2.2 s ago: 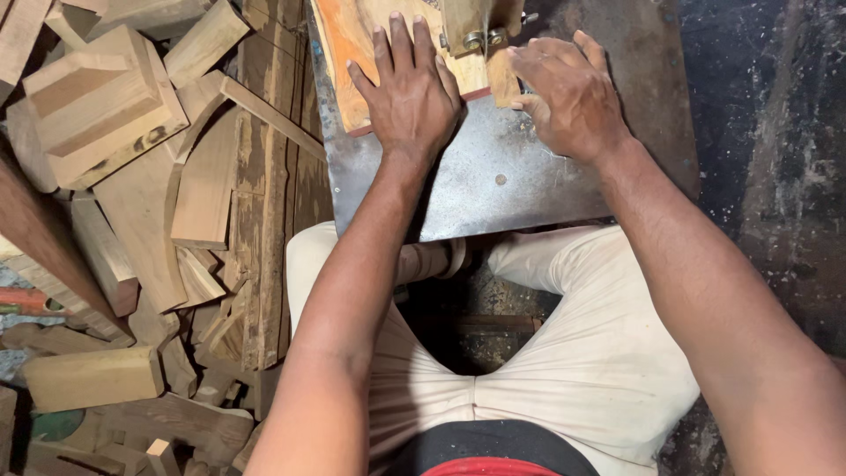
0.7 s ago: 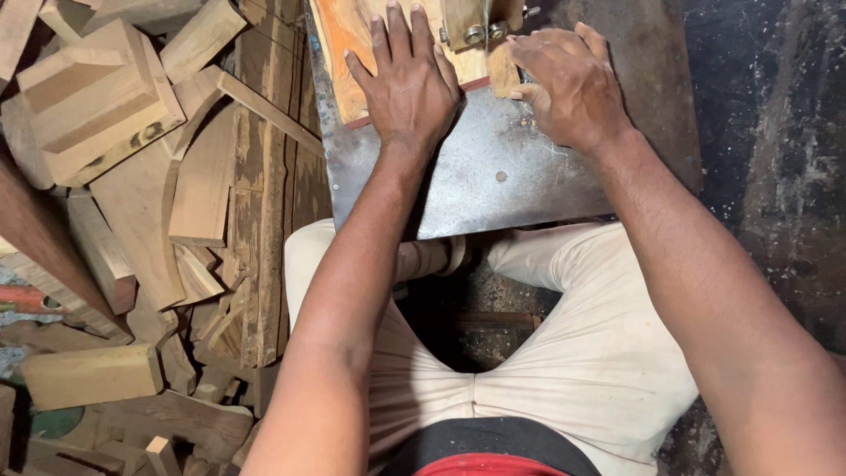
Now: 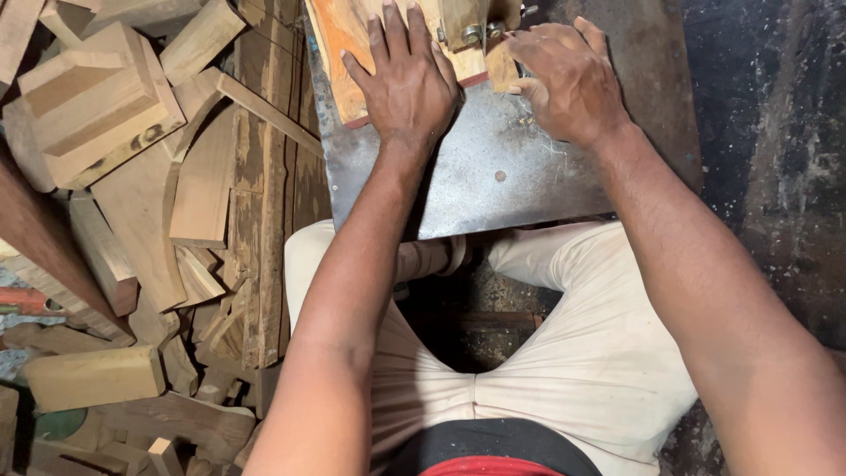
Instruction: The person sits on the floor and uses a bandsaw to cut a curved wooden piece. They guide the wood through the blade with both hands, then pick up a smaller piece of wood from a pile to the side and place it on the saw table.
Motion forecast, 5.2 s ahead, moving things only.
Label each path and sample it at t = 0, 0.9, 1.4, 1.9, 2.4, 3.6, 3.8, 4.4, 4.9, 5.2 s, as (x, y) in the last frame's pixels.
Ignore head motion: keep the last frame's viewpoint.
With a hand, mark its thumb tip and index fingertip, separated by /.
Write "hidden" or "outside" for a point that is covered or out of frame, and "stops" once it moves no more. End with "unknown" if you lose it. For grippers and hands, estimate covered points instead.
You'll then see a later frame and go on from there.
curved wooden board: (385, 36) (382, 34) (382, 33) (381, 32) (380, 33) (380, 33) (381, 31) (376, 30) (358, 79) (358, 79)
small wooden offcut: (502, 66) (503, 61) (501, 62) (502, 60) (502, 61) (503, 59) (503, 57) (513, 53) (536, 30) (540, 24)
left hand: (432, 48)/(409, 5) (431, 43)/outside (431, 40)/outside (432, 37)/outside (432, 37)/outside (431, 36)/outside (432, 35)/outside (429, 33)/outside (408, 122)/(389, 75) (408, 121)/(388, 76)
right hand: (529, 83)/(510, 45) (522, 77)/(513, 43) (516, 80)/(513, 45) (523, 75)/(515, 44) (520, 78)/(516, 45) (525, 74)/(517, 42) (524, 72)/(518, 41) (539, 64)/(527, 35) (556, 50)/(563, 3) (539, 32)/(556, 18)

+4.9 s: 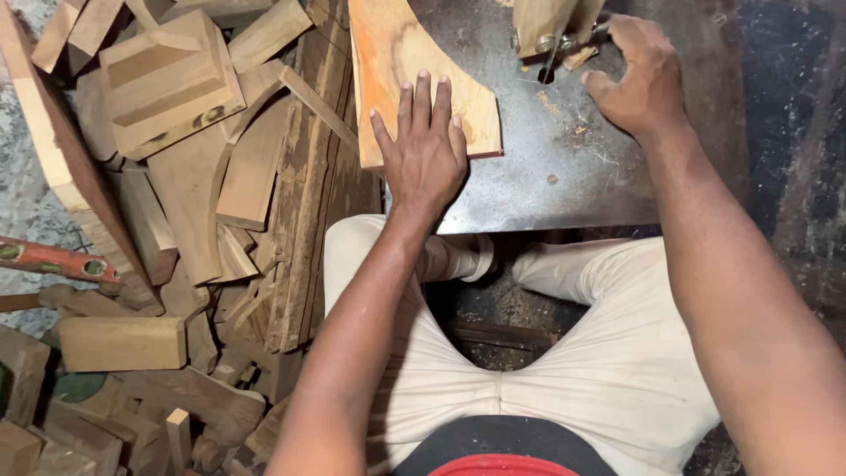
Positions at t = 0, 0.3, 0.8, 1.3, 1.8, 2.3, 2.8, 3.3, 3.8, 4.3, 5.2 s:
curved wooden board: (412, 82) (413, 81) (418, 78) (415, 94) (413, 95) (402, 98) (410, 101) (414, 97) (407, 101) (410, 93) (416, 92)
small wooden offcut: (578, 56) (581, 52) (625, 58) (660, 112) (670, 151) (711, 311) (667, 330) (631, 345) (626, 350) (609, 345) hidden
left hand: (453, 125)/(440, 81) (453, 124)/(440, 81) (457, 125)/(444, 82) (460, 142)/(449, 99) (458, 144)/(447, 103) (449, 151)/(438, 112) (448, 150)/(439, 113) (442, 148)/(430, 114) (447, 149)/(436, 109) stops
right hand: (594, 75)/(605, 34) (579, 58)/(596, 48) (637, 83)/(647, 82) (694, 134)/(685, 134) (709, 176)/(672, 175) (721, 312)/(706, 310) (626, 344)/(613, 338) (634, 348)/(624, 347) (621, 348)/(633, 345) (616, 338)/(595, 337) (660, 294)/(665, 297)

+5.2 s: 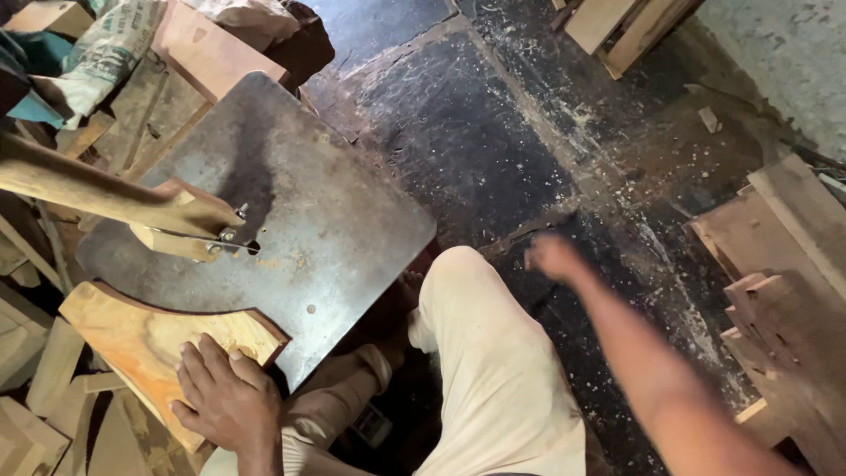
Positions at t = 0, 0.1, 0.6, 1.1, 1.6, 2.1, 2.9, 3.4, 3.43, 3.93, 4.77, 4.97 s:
curved wooden board: (169, 350) (170, 350) (168, 354) (180, 353) (218, 334) (273, 415) (258, 450) (214, 349) (208, 343) (198, 290) (192, 269) (190, 270)
left hand: (236, 354)/(206, 342) (237, 352)/(206, 340) (243, 353)/(208, 339) (243, 361)/(210, 351) (229, 383)/(242, 383) (235, 475)/(249, 456) (225, 472)/(253, 458) (159, 356)/(168, 368) (157, 350)/(166, 362) (152, 287)/(109, 294) (150, 260)/(135, 271) (145, 258)/(133, 272)
right hand: (531, 260)/(538, 258) (529, 340)/(533, 333) (543, 332)/(544, 321) (531, 273)/(527, 259) (471, 266)/(470, 238) (458, 299)/(451, 269) (263, 450)/(244, 408) (247, 388)/(208, 364) (257, 393)/(215, 368) (227, 333)/(185, 326) (213, 316)/(180, 293) (214, 319)/(179, 295)

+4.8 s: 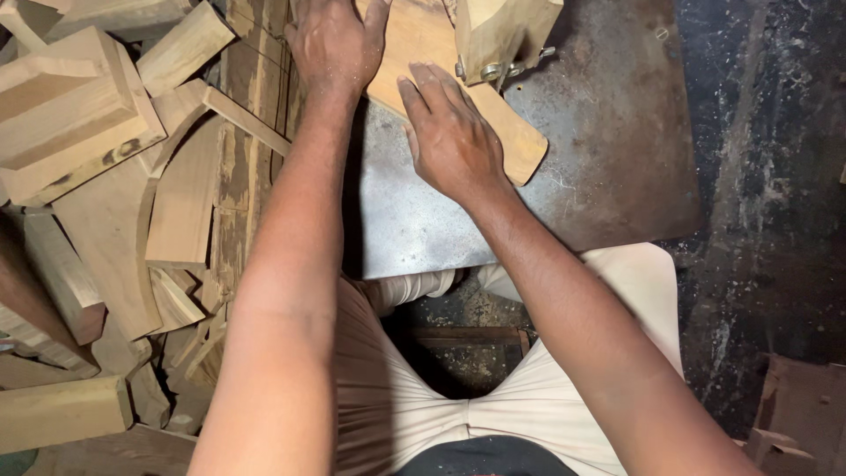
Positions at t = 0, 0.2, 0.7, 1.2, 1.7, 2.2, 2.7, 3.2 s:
left hand: outside outside outside outside outside (373, 3)/outside (370, 4)/(332, 3) (367, 3)/(331, 4)
right hand: (412, 128)/(407, 77) (410, 130)/(405, 77) (405, 140)/(405, 78) (412, 133)/(406, 77) (402, 145)/(401, 84) (406, 146)/(402, 91) (402, 150)/(399, 91) (399, 149)/(397, 88)

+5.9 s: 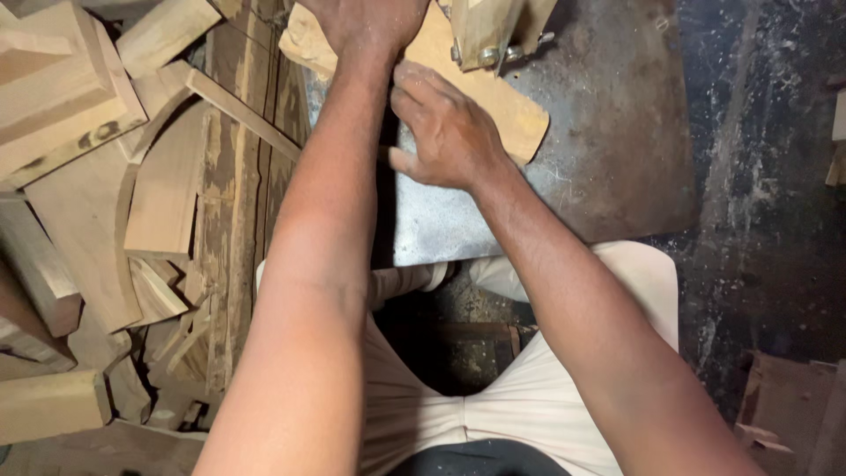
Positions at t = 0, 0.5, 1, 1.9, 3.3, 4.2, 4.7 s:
curved wooden board: (416, 53) (417, 48) (423, 42) (434, 28) (433, 36) (434, 36) (431, 28)
right hand: (398, 149)/(398, 96) (399, 151)/(399, 96) (394, 146)/(400, 93) (410, 148)/(411, 102) stops

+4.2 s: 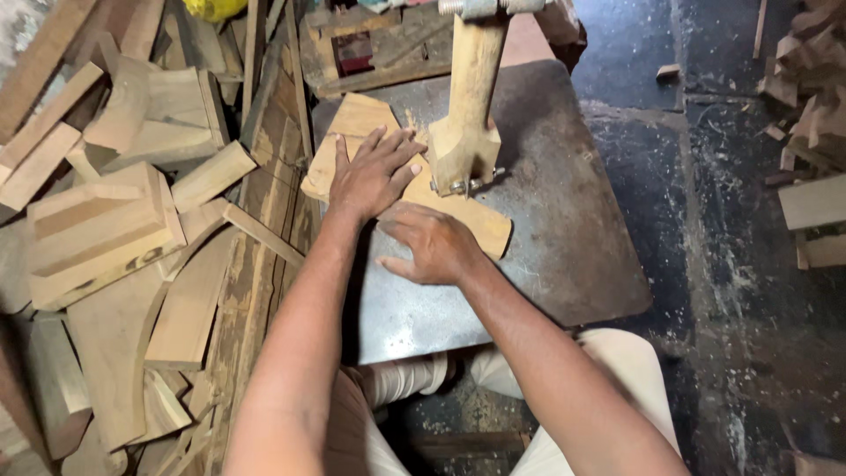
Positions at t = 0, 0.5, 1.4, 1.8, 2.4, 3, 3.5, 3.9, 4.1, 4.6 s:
curved wooden board: (397, 176) (394, 172) (388, 160) stops

